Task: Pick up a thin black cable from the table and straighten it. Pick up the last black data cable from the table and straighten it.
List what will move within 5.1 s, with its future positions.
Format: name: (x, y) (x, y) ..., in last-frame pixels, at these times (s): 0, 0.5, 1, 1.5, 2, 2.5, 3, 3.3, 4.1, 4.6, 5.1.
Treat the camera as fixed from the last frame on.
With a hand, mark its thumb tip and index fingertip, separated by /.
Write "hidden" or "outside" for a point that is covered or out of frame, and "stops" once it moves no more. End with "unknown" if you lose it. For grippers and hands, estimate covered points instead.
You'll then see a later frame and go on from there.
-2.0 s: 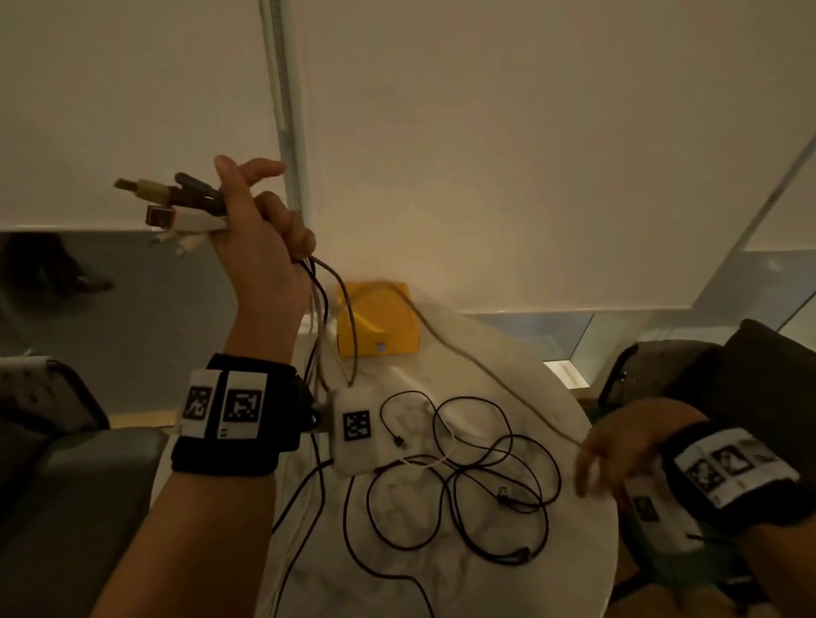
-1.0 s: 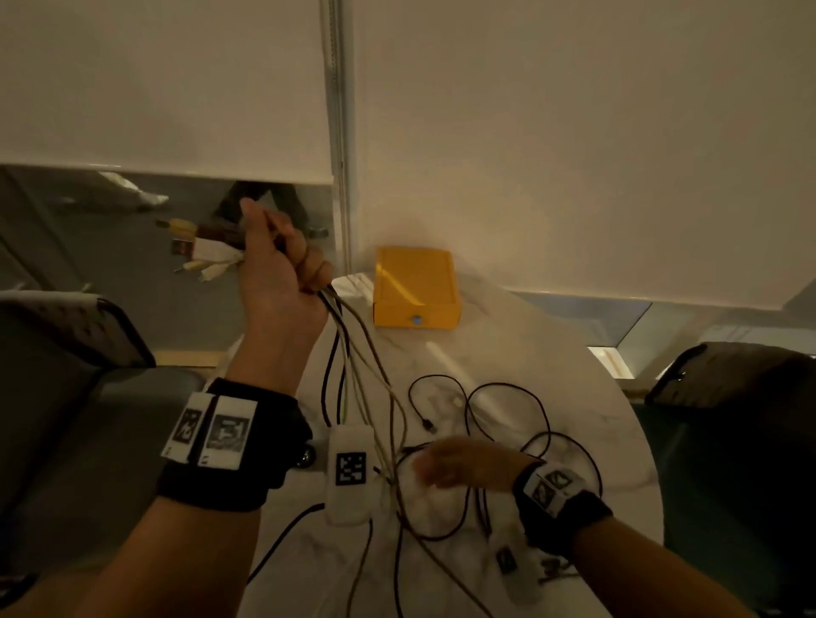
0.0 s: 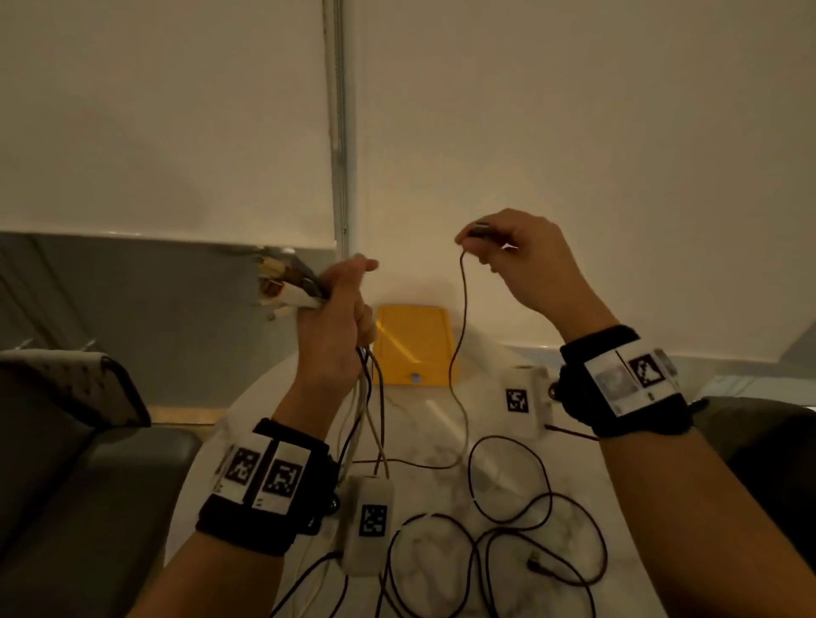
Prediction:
bundle of black and white cables: (362, 357) (395, 337) (293, 325) (389, 357) (368, 347) (284, 357) (283, 357) (309, 362) (327, 370) (342, 370) (358, 364)
thin black cable: (459, 408) (455, 475) (527, 398) outside outside (345, 561) (362, 570) (382, 576) hidden hidden hidden
black data cable: (497, 535) (497, 535) (497, 535) (497, 535) (497, 535) (497, 535) (478, 584) (483, 585) (483, 585) (494, 575) (490, 532)
left hand: (356, 262)/(373, 271) (450, 277)/(422, 305) (194, 214)/(236, 273) (312, 236)/(356, 299) (279, 223)/(321, 285) (167, 238)/(219, 305) (155, 239)/(204, 305) (187, 245)/(238, 310) (226, 244)/(267, 310) (249, 244)/(286, 310) (280, 233)/(336, 280)
right hand: (468, 240)/(458, 236) (399, 274)/(407, 263) (514, 382)/(514, 410) (560, 511)/(537, 481) outside (450, 488)/(456, 467) (472, 448)/(477, 446) (409, 556)/(398, 474) (466, 459)/(482, 498) (516, 581)/(536, 577) (525, 374)/(515, 390)

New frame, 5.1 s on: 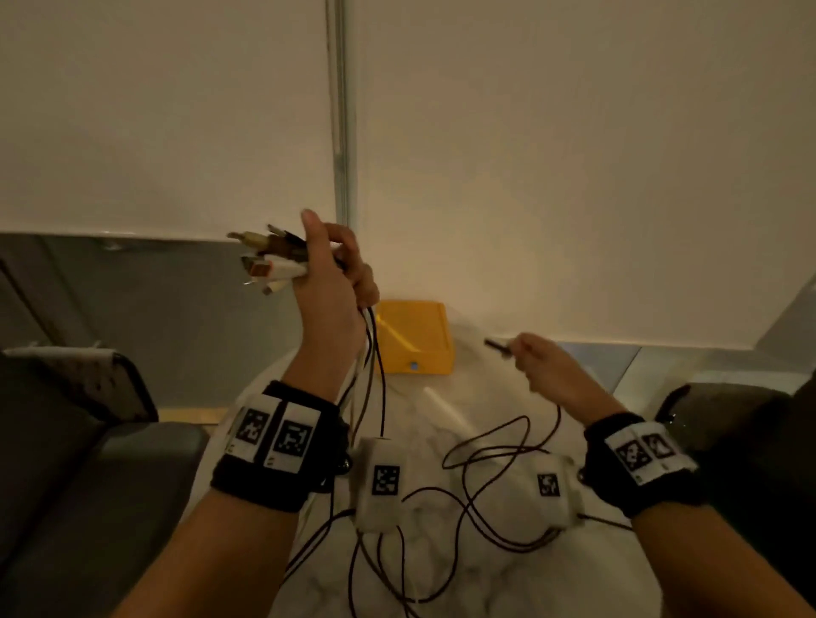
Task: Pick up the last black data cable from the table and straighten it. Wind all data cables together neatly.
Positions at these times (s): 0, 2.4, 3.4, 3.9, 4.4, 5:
bundle of black and white cables: (370, 325) (352, 299) (388, 288) (419, 250) (428, 161) (494, 171)
black data cable: (485, 484) (507, 321) (539, 213) hidden hidden hidden
left hand: (305, 215)/(352, 253) (351, 188)/(369, 227) (407, 158)/(429, 208) (397, 118)/(409, 178) (365, 103)/(410, 131) (491, 195)/(496, 179)
right hand: (513, 346)/(505, 361) (528, 320)/(529, 332) (534, 350)/(536, 280) (388, 262)/(380, 236) (448, 154)/(450, 197) (431, 159)/(449, 194)

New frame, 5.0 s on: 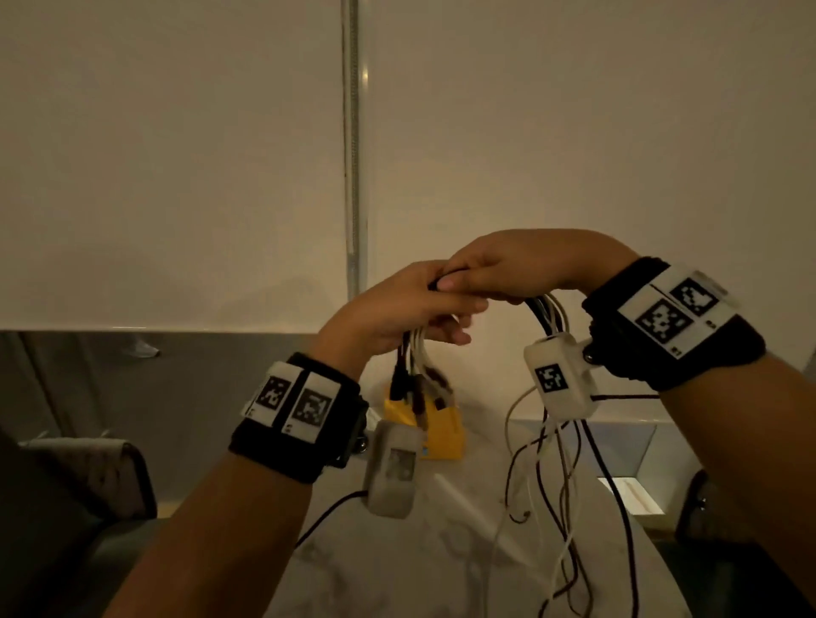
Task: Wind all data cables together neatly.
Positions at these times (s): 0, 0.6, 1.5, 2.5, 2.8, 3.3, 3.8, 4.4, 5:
bundle of black and white cables: (485, 291) (500, 307) (445, 325) (358, 387) (364, 376) (402, 378) (438, 411) (456, 389) (396, 368)
left hand: (484, 308)/(487, 295) (480, 307)/(465, 350) (379, 285)/(417, 278) (337, 302)/(297, 275) (408, 332)/(429, 327) (431, 368)/(434, 378) (479, 439)/(466, 458) (448, 329)/(451, 373) (374, 296)/(403, 308)
right hand: (434, 283)/(450, 309) (455, 289)/(476, 308) (458, 337)/(464, 361) (399, 450)/(414, 452) (409, 425)/(425, 428) (415, 417)/(435, 432) (437, 383)/(468, 374) (446, 343)/(443, 361) (432, 436)/(431, 453)

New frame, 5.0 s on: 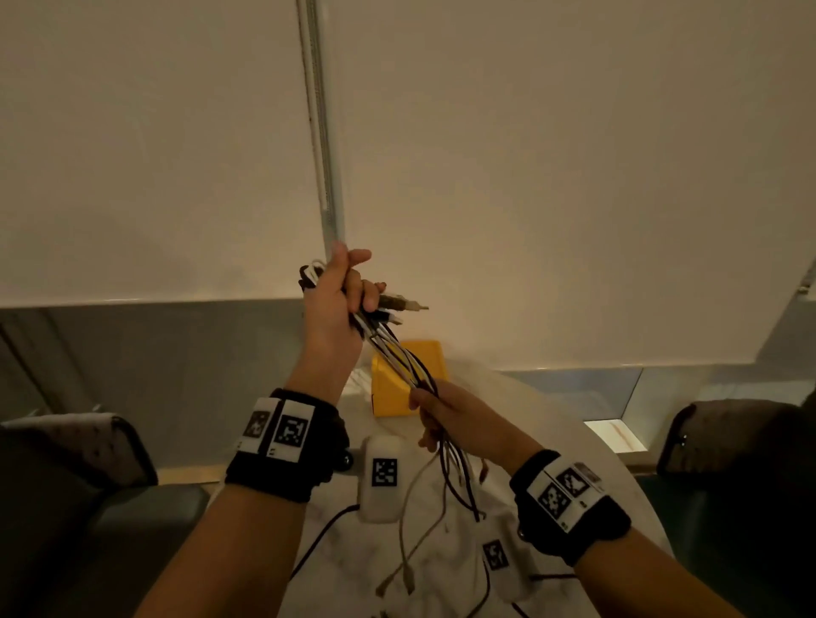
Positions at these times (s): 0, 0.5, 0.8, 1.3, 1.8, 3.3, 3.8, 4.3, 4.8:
bundle of black and white cables: (370, 325) (350, 346) (385, 384) (420, 409) (411, 359) (400, 399) (426, 400) (429, 363) (378, 352)
left hand: (340, 248)/(372, 259) (387, 311)/(386, 321) (436, 361)/(426, 398) (427, 479)/(405, 470) (401, 319)/(429, 341) (443, 371)/(438, 405) (450, 449)/(480, 414) (427, 335)/(455, 330) (390, 314)/(397, 312)
right hand: (412, 392)/(411, 409) (428, 441)/(418, 443) (444, 401)/(439, 422) (478, 391)/(474, 400) (453, 372)/(443, 375) (437, 414)/(446, 425) (442, 359)/(465, 372) (444, 360)/(445, 354) (433, 442)/(422, 439)

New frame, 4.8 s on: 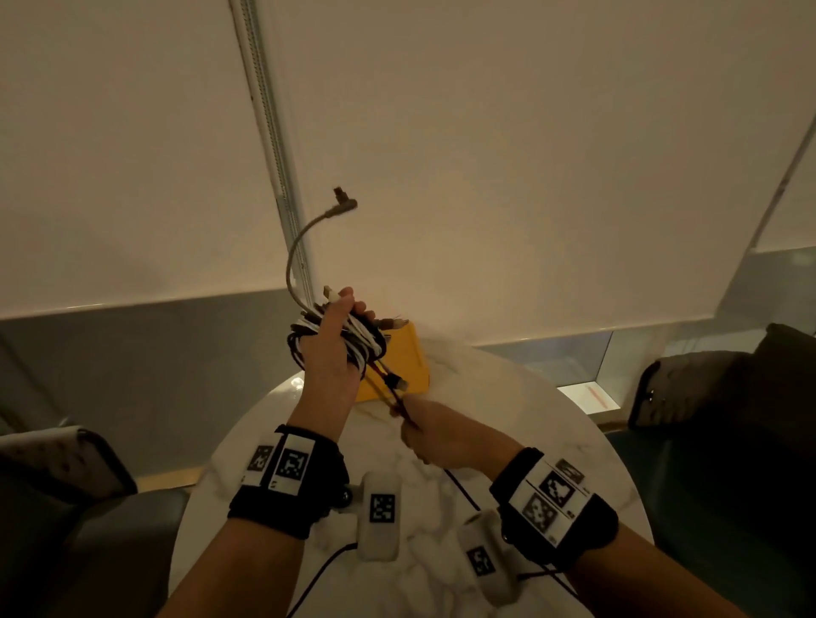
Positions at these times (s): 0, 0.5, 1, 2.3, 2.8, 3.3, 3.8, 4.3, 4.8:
bundle of black and white cables: (339, 338) (361, 370) (403, 395) (398, 400) (353, 342) (395, 399) (397, 351) (399, 354) (422, 360)
left hand: (348, 297)/(355, 295) (399, 354)/(402, 365) (410, 352)/(437, 382) (392, 339)/(449, 395) (371, 302)/(373, 308) (382, 315)/(435, 395) (388, 318)/(405, 330) (408, 330)/(411, 347) (420, 355)/(417, 337)
right hand: (401, 422)/(392, 420) (385, 344)/(388, 352) (408, 312)/(412, 323) (424, 289)/(444, 308) (415, 438)/(405, 433) (417, 307)/(442, 319) (450, 311)/(395, 343) (438, 333)/(381, 341) (434, 353)/(419, 340)

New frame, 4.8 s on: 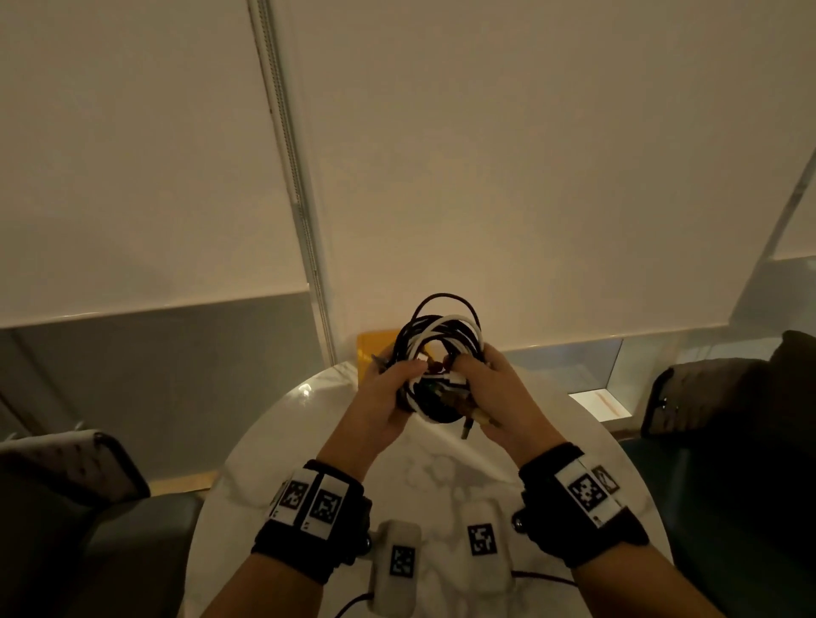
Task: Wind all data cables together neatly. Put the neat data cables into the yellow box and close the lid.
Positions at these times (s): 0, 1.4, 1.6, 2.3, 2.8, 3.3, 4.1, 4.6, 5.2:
bundle of black and white cables: (439, 366) (419, 365) (422, 346) (411, 352) (411, 353) (409, 353) (401, 401) (395, 401) (397, 391)
yellow box drawer: (406, 393) (406, 393) (406, 393) (397, 391) (399, 406) (404, 414) stops
left hand: (438, 361)/(434, 343) (417, 351)/(420, 353) (398, 325)/(408, 331) (403, 392)/(405, 391) (416, 420)/(416, 429) (417, 429)/(423, 429) (382, 383)/(379, 375) (387, 398)/(380, 376) (389, 390)/(391, 377)
right hand: (451, 359)/(436, 346) (417, 340)/(412, 343) (423, 324)/(417, 329) (416, 340)/(409, 350) (414, 341)/(409, 353) (412, 341)/(408, 352) (407, 389)/(402, 393) (399, 397)/(399, 388) (401, 404)/(404, 409)

